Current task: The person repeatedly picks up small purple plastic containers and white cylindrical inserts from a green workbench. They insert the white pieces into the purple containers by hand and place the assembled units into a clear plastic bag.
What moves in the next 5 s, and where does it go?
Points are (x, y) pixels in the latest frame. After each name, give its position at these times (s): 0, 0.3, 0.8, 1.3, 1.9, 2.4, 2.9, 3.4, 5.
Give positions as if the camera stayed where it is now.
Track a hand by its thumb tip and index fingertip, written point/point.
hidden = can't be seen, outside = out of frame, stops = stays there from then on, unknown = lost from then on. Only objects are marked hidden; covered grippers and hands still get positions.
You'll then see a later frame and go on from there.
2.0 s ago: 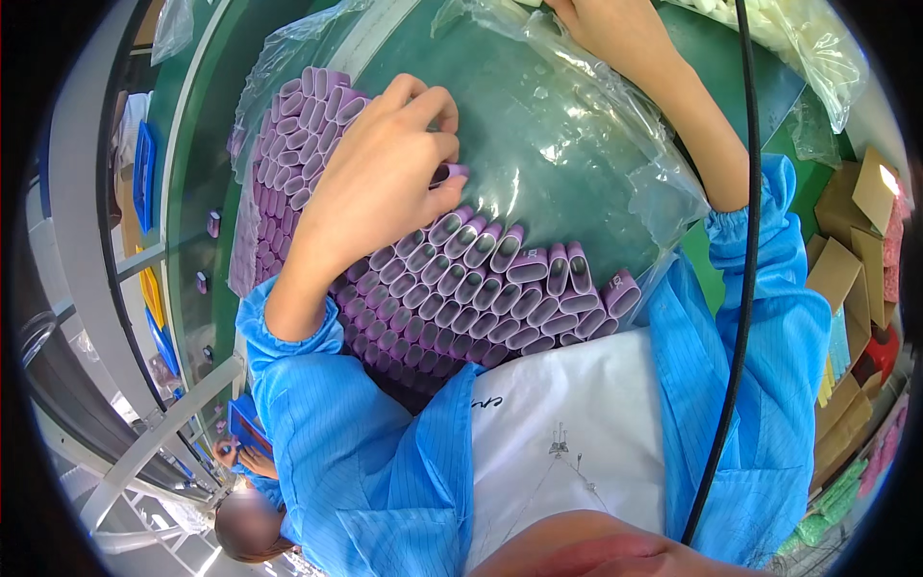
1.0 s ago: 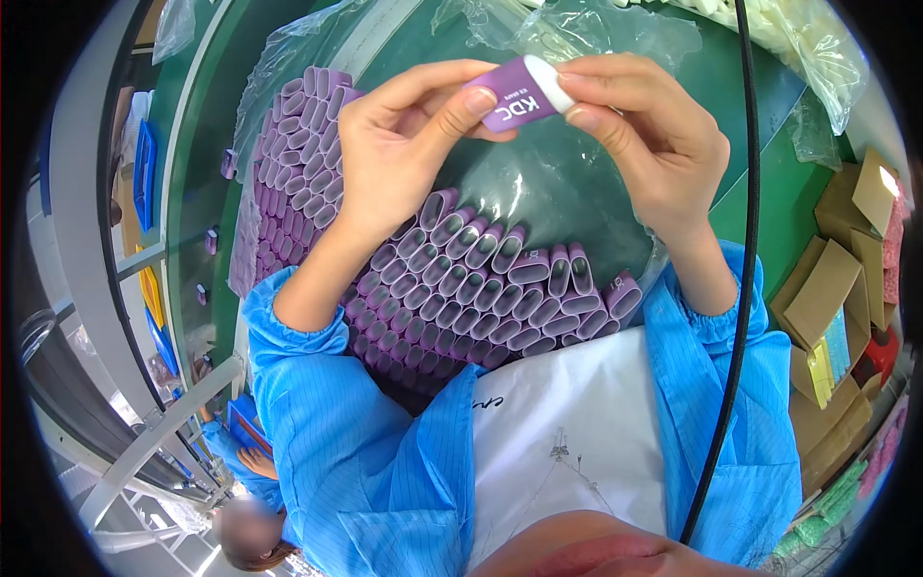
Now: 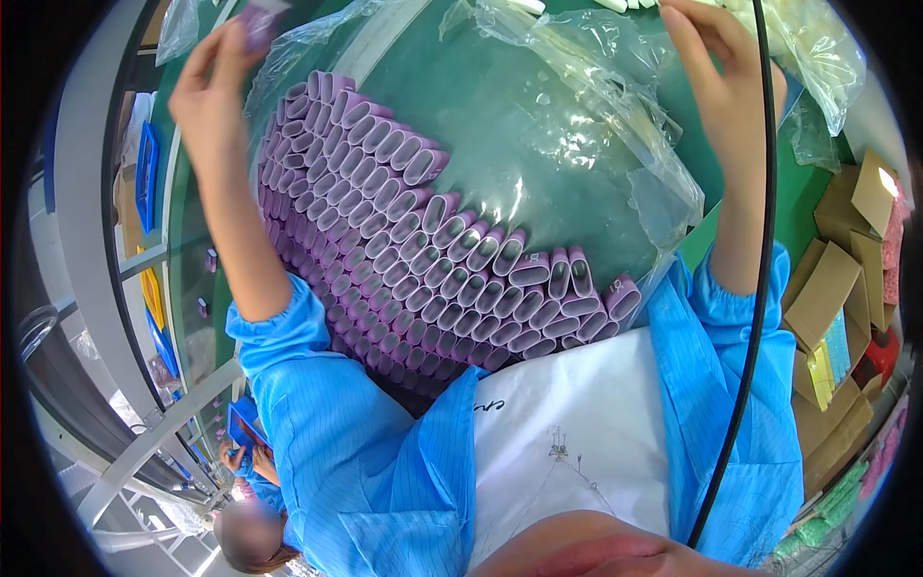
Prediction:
purple plastic container: (261, 23) (225, 161) (217, 177) stops
purple plastic container: (425, 167) (425, 167) (425, 167) (430, 171) (472, 125) (487, 137) (488, 145) (217, 150) (215, 196)
purple plastic container: (408, 151) (408, 151) (408, 151) (408, 151) (408, 151) (408, 151) (408, 151) (408, 151) (490, 118)
white oval insert: (528, 4) (528, 4) (499, 11) outside (508, 109) (518, 125) (515, 133) hidden hidden
white oval insert: hidden hidden hidden hidden hidden hidden hidden outside (518, 105)
left hand: (237, 30)/(241, 23) (217, 151)/(214, 156) (442, 190)/(432, 161) (430, 183)/(436, 160) (502, 140)/(500, 89) (501, 147)/(493, 88) (496, 148)/(499, 90) (223, 139)/(219, 136) (497, 132)/(496, 85)
right hand: (671, 19)/(676, 15) (562, 13)/(573, 8) (519, 15)/(531, 13) outside (538, 123)/(533, 105) (542, 144)/(534, 109) (551, 160)/(546, 140) outside (540, 126)/(534, 101)

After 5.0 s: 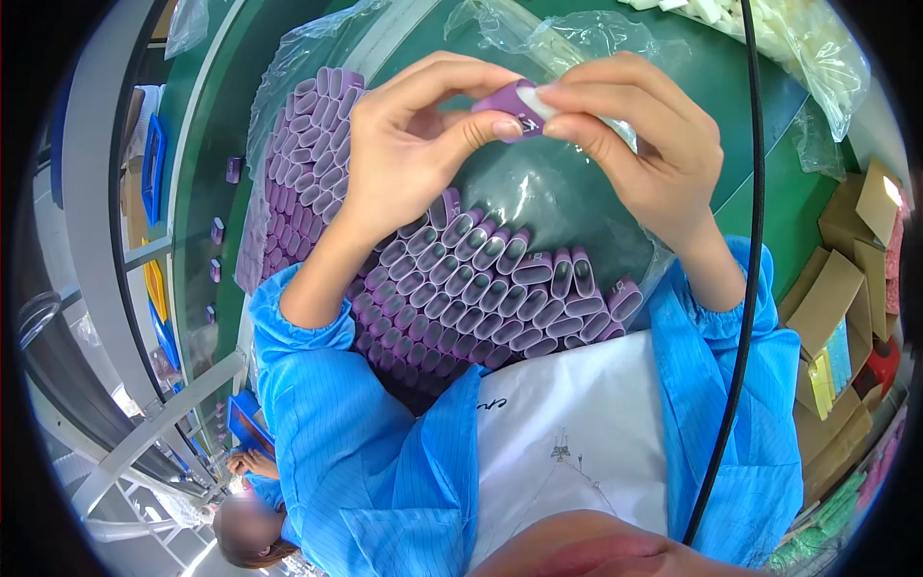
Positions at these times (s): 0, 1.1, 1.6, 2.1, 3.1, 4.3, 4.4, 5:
purple plastic container: (509, 110) (213, 106) (210, 138) (212, 235) stops
purple plastic container: (412, 130) (412, 130) (412, 130) (462, 60) (497, 94) (442, 66) (453, 70) (206, 98)
white oval insert: hidden hidden (581, 2) (559, 5) (519, 80) (462, 63) (475, 67) hidden
left hand: (513, 126)/(514, 82) (213, 101)/(210, 99) (341, 84)/(325, 61) (469, 75)/(454, 45) (500, 111)/(492, 70) (445, 89)/(436, 35) (453, 92)/(444, 41) (208, 93)/(207, 93)
right hand: (554, 123)/(550, 98) outside (591, 5)/(599, 0) (580, 24)/(576, 12) (541, 99)/(535, 80) (495, 112)/(487, 71) (497, 117)/(500, 80) outside

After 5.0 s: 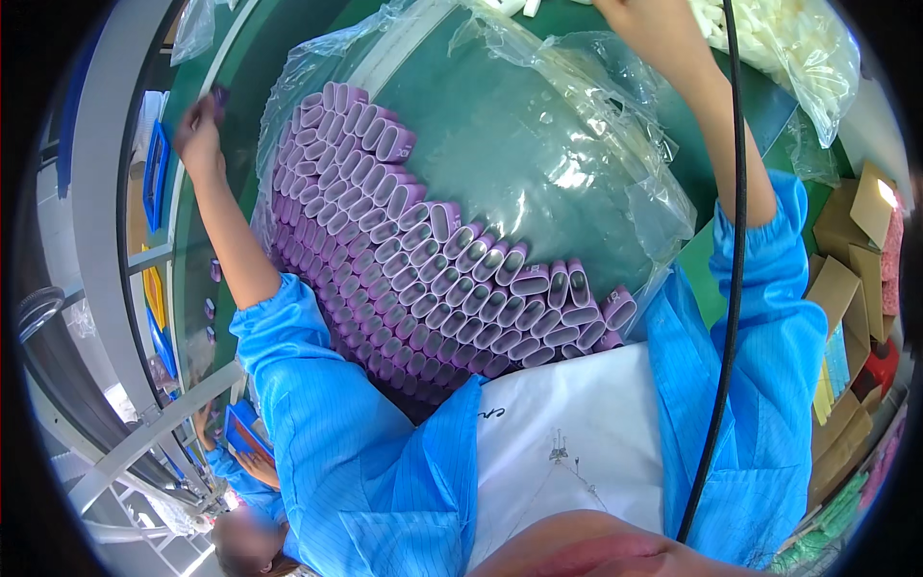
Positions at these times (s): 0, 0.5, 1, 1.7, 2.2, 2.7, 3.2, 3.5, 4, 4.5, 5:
purple plastic container: (218, 101) (214, 145) (220, 240) stops
purple plastic container: (401, 146) (401, 146) (437, 106) (428, 67) (449, 84) (478, 101) (492, 123) (491, 123) (495, 123) (497, 129) (259, 129)
white oval insert: hidden hidden hidden (508, 201) (518, 151) (525, 161) (514, 116) (518, 118) (512, 115) (515, 117) hidden
left hand: (219, 97)/(218, 96) (325, 78)/(307, 66) (449, 127)/(456, 94) (449, 66)/(444, 39) (479, 89)/(473, 57) (496, 115)/(490, 79) (517, 142)/(514, 102) (514, 139)/(511, 100) (508, 137)/(505, 95) (516, 140)/(512, 100) (254, 119)/(248, 114)
right hand: outside (536, 2)/(547, 1) outside (540, 147)/(550, 132) (536, 177)/(539, 172) (549, 169)/(540, 157) (534, 122)/(537, 113) (544, 130)/(543, 121) (546, 146)/(543, 123) (544, 134)/(546, 114) (535, 6)/outside

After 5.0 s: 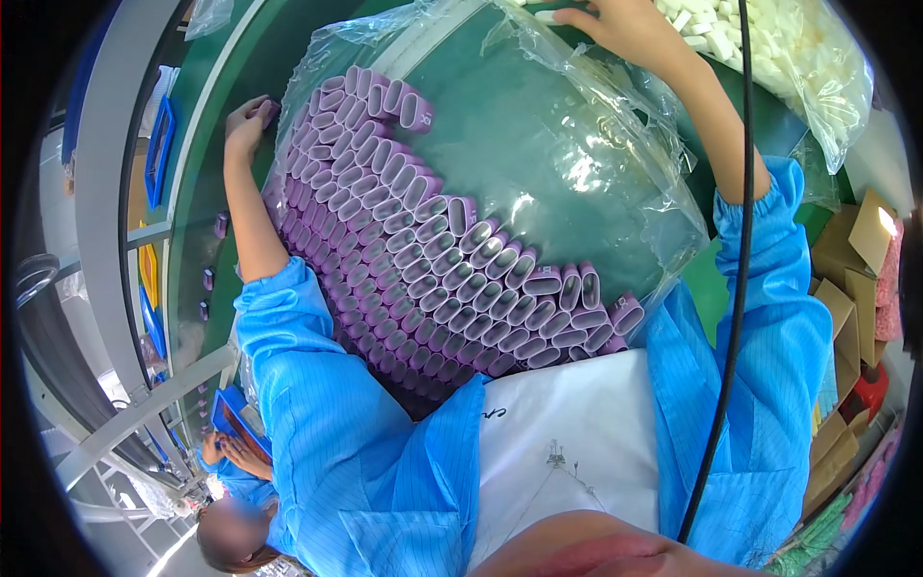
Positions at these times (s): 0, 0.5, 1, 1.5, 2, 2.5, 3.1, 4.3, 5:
purple plastic container: (268, 111) (218, 238) stops
purple plastic container: (420, 115) (420, 115) (518, 96) (537, 116) (550, 128) (551, 124) (275, 108) (239, 188) (239, 188)
purple plastic container: (408, 108) (408, 108) (408, 108) (408, 108) (408, 108) (408, 108) (408, 108) (520, 98) (541, 110)
white oval insert: (548, 16) (572, 14) (555, 86) (567, 108) (578, 122) (571, 120) hidden hidden hidden
left hand: (264, 101)/(258, 95) (431, 111)/(420, 81) (518, 116)/(514, 76) (544, 138)/(539, 94) (547, 148)/(546, 103) (538, 140)/(537, 91) (258, 93)/(246, 87) (537, 120)/(520, 75) (536, 128)/(521, 89)
right hand: (566, 10)/(563, 1) (585, 18)/(588, 11) (575, 100)/(571, 83) (576, 120)/(581, 108) (583, 150)/(598, 128) (589, 154)/(612, 123) outside (562, 102)/(565, 90) (576, 124)/(578, 109)

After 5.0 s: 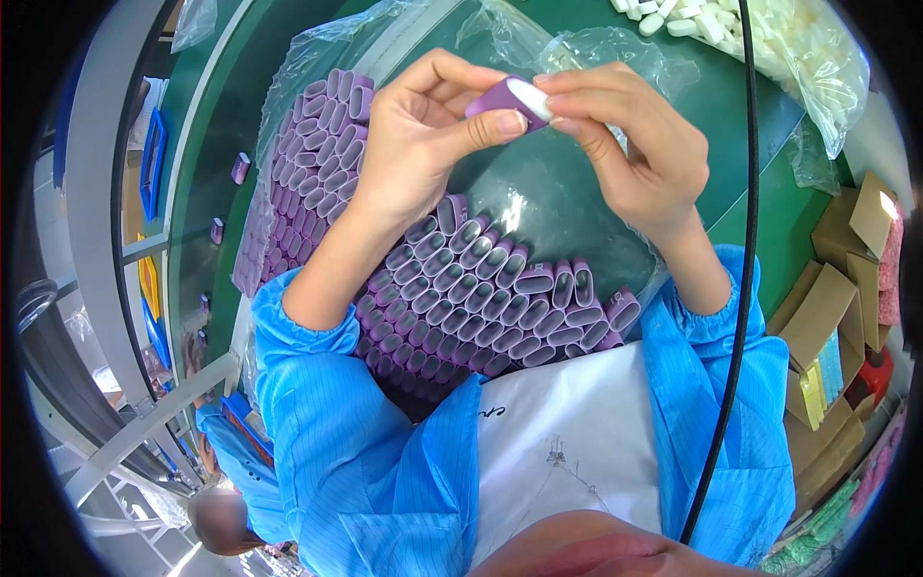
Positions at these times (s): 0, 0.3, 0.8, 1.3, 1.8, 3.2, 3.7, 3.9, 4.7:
purple plastic container: (506, 107) (496, 102) (259, 115) (247, 140) stops
purple plastic container: (371, 103) (371, 103) (371, 103) (373, 106) (422, 59) (513, 113) (517, 126) (520, 128) (263, 115)
white oval insert: hidden hidden hidden (539, 2) outside (531, 104) (536, 114) (544, 122) hidden
left hand: (514, 124)/(497, 85) (501, 113)/(487, 72) (258, 105)/(249, 103) (372, 114)/(370, 83) (439, 74)/(437, 37) (520, 129)/(516, 67) (523, 139)/(524, 84) (527, 142)/(531, 93) (263, 102)/(257, 104)
right hand: (556, 117)/(556, 101) (549, 122)/(551, 100) outside (548, 2)/(557, 4) (561, 7)/outside (554, 124)/(558, 105) (555, 144)/(560, 126) (557, 147)/(567, 126) outside

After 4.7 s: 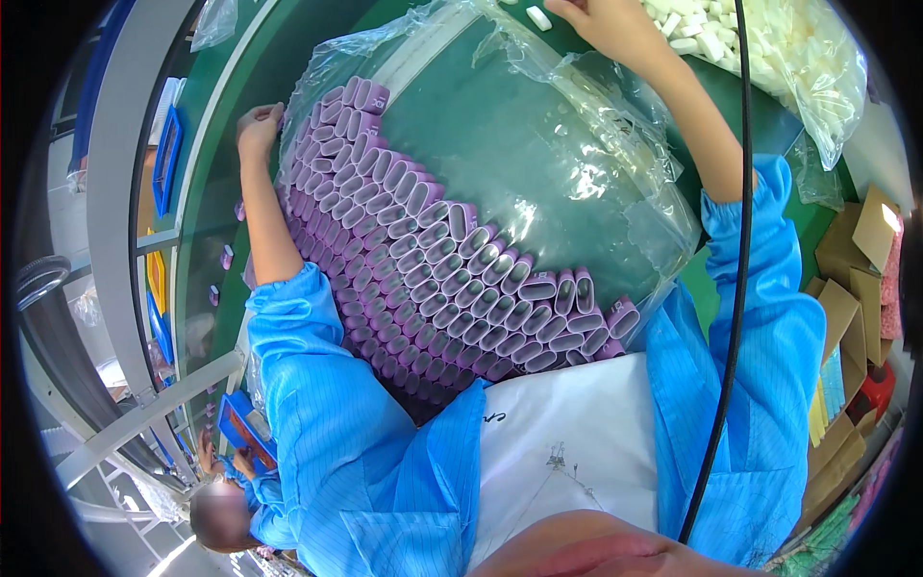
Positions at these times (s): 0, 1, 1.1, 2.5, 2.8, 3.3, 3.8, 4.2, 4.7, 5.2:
purple plastic container: (280, 118) (266, 146) stops
purple plastic container: (376, 98) (481, 71) (483, 73) (397, 46) (456, 76) (461, 73) (275, 127) (265, 145) stops
purple plastic container: (362, 94) (362, 94) (362, 94) (362, 94) (362, 94) (362, 94) (362, 94) (363, 96) (486, 60) (506, 77)
white oval insert: hidden (520, 52) (520, 57) (414, 33) (441, 43) (491, 66) hidden hidden hidden hidden
white oval insert: hidden hidden hidden hidden hidden hidden (575, 4) (573, 19) (532, 54) (530, 54)
left hand: (280, 106)/(275, 107) (488, 79)/(476, 45) (497, 85)/(485, 46) (407, 54)/(410, 22) (480, 83)/(481, 40) (452, 68)/(455, 30) (270, 105)/(264, 103) (372, 90)/(349, 76) (489, 64)/(489, 41) (505, 85)/(497, 53)
right hand: (552, 7)/(566, 6) (538, 55)/(528, 36) (540, 64)/(529, 45) (590, 58)/(580, 25) (496, 103)/(481, 50) (507, 102)/(496, 52) (582, 10)/(593, 5) (576, 19)/(587, 17) (548, 68)/(541, 40) (548, 71)/(542, 49)

